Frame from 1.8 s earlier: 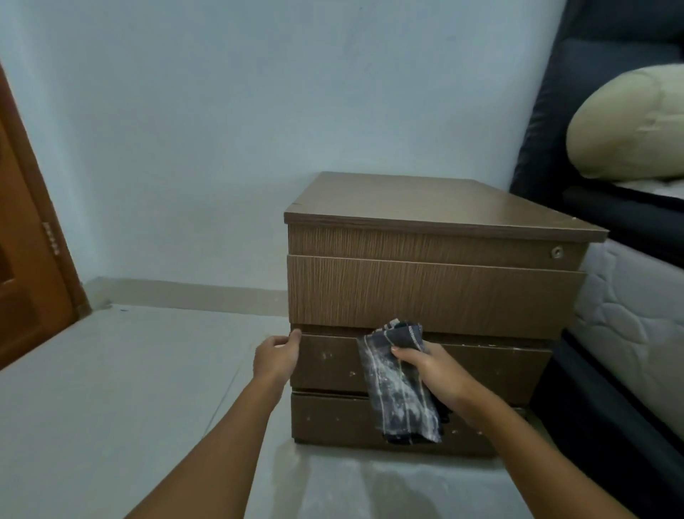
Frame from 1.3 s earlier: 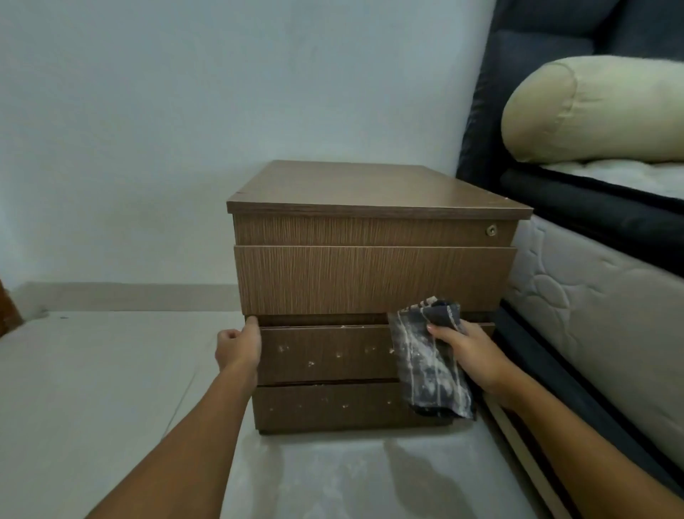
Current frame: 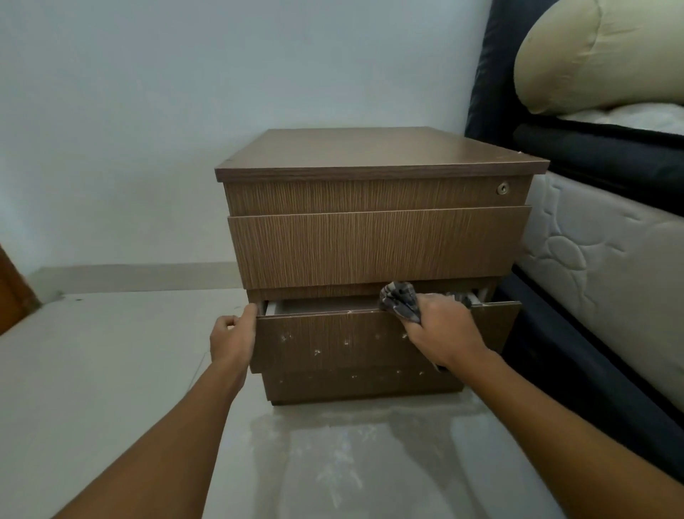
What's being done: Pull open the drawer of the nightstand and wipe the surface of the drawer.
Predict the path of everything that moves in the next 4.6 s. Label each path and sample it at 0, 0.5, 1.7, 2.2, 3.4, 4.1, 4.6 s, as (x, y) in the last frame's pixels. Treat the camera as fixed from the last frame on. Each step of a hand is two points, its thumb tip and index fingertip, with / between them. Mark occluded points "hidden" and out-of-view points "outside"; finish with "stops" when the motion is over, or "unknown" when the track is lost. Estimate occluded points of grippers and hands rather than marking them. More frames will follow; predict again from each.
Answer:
dark plaid cloth: (404, 302) (278, 312) (302, 286) (364, 292) (475, 311) (337, 318) (258, 330)
brown wooden drawer: (379, 338) (384, 337) (384, 338) (368, 323) (369, 320) (378, 319) (378, 319)
left hand: (249, 305)/(248, 318) (229, 328)/(244, 323) (248, 328)/(248, 331) (252, 310)/(250, 310) (261, 302)/(246, 307) (246, 299)/(251, 303) (229, 292)/(253, 303)
right hand: (400, 311)/(409, 321) (276, 323)/(283, 324) (312, 265)/(299, 269) (378, 273)/(372, 270) (451, 301)/(497, 310) (305, 333)/(343, 300) (233, 360)/(244, 314)

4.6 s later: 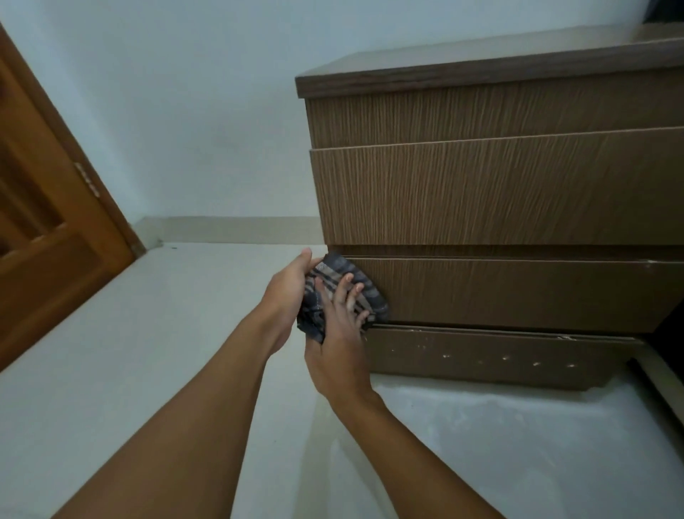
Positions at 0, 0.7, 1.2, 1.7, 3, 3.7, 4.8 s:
dark plaid cloth: (340, 294) (362, 278) (331, 265) (397, 334) outside (553, 371) (332, 354)
brown wooden drawer: (481, 356) (481, 356) (481, 356) (481, 356) (510, 404) (488, 400) (498, 403)
left hand: (309, 248)/(335, 263) (299, 248)/(335, 266) (269, 251)/(318, 266) (330, 309)/(326, 314) (348, 347)/(336, 353) (345, 354)/(333, 356) (304, 375)/(329, 369)
right hand: (311, 325)/(325, 275) (355, 307)/(368, 264) (314, 294)/(298, 258) (407, 310)/(408, 295) outside (541, 375)/(541, 374) (310, 358)/(314, 368)

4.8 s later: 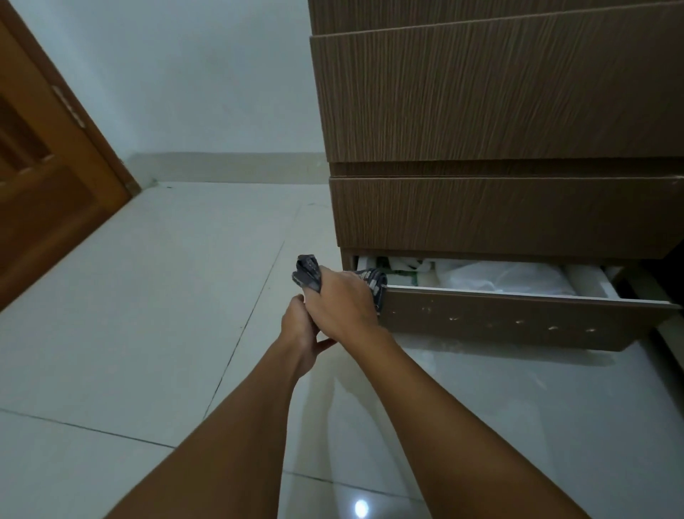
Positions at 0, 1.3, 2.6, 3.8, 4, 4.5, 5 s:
dark plaid cloth: (333, 278) (438, 285) (610, 300) (363, 280) (346, 286) (346, 337) (346, 302)
brown wooden drawer: (497, 319) (516, 314) (505, 283) (470, 263) stops
left hand: (306, 300)/(330, 296) (338, 275)/(342, 282) (347, 254)/(342, 261) (350, 254)/(348, 264) (351, 252)/(349, 268) (347, 253)/(345, 258) (328, 260)/(339, 277)
right hand: (311, 281)/(316, 291) (452, 271)/(438, 264) (597, 290)/(611, 299) (340, 296)/(371, 257) (329, 309)/(344, 268) (352, 319)/(353, 311) (354, 278)/(345, 278)

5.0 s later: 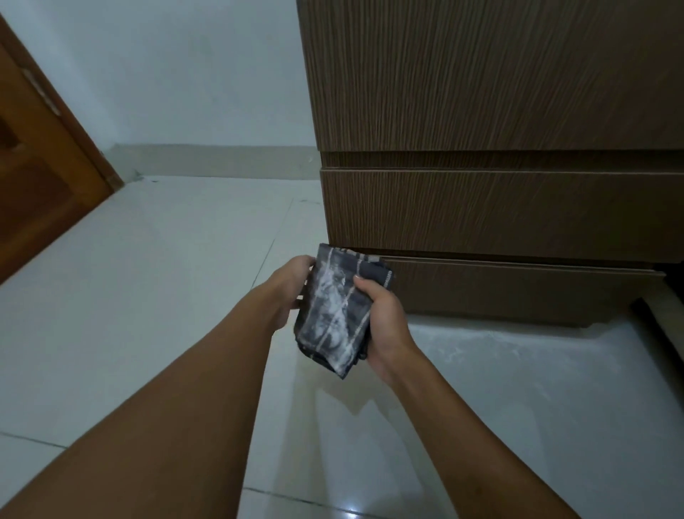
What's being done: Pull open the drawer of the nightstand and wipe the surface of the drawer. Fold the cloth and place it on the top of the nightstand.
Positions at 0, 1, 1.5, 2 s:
dark plaid cloth: (338, 308) outside outside outside
left hand: (318, 262)/(331, 280) outside outside outside
right hand: (347, 282)/(337, 282) outside outside outside

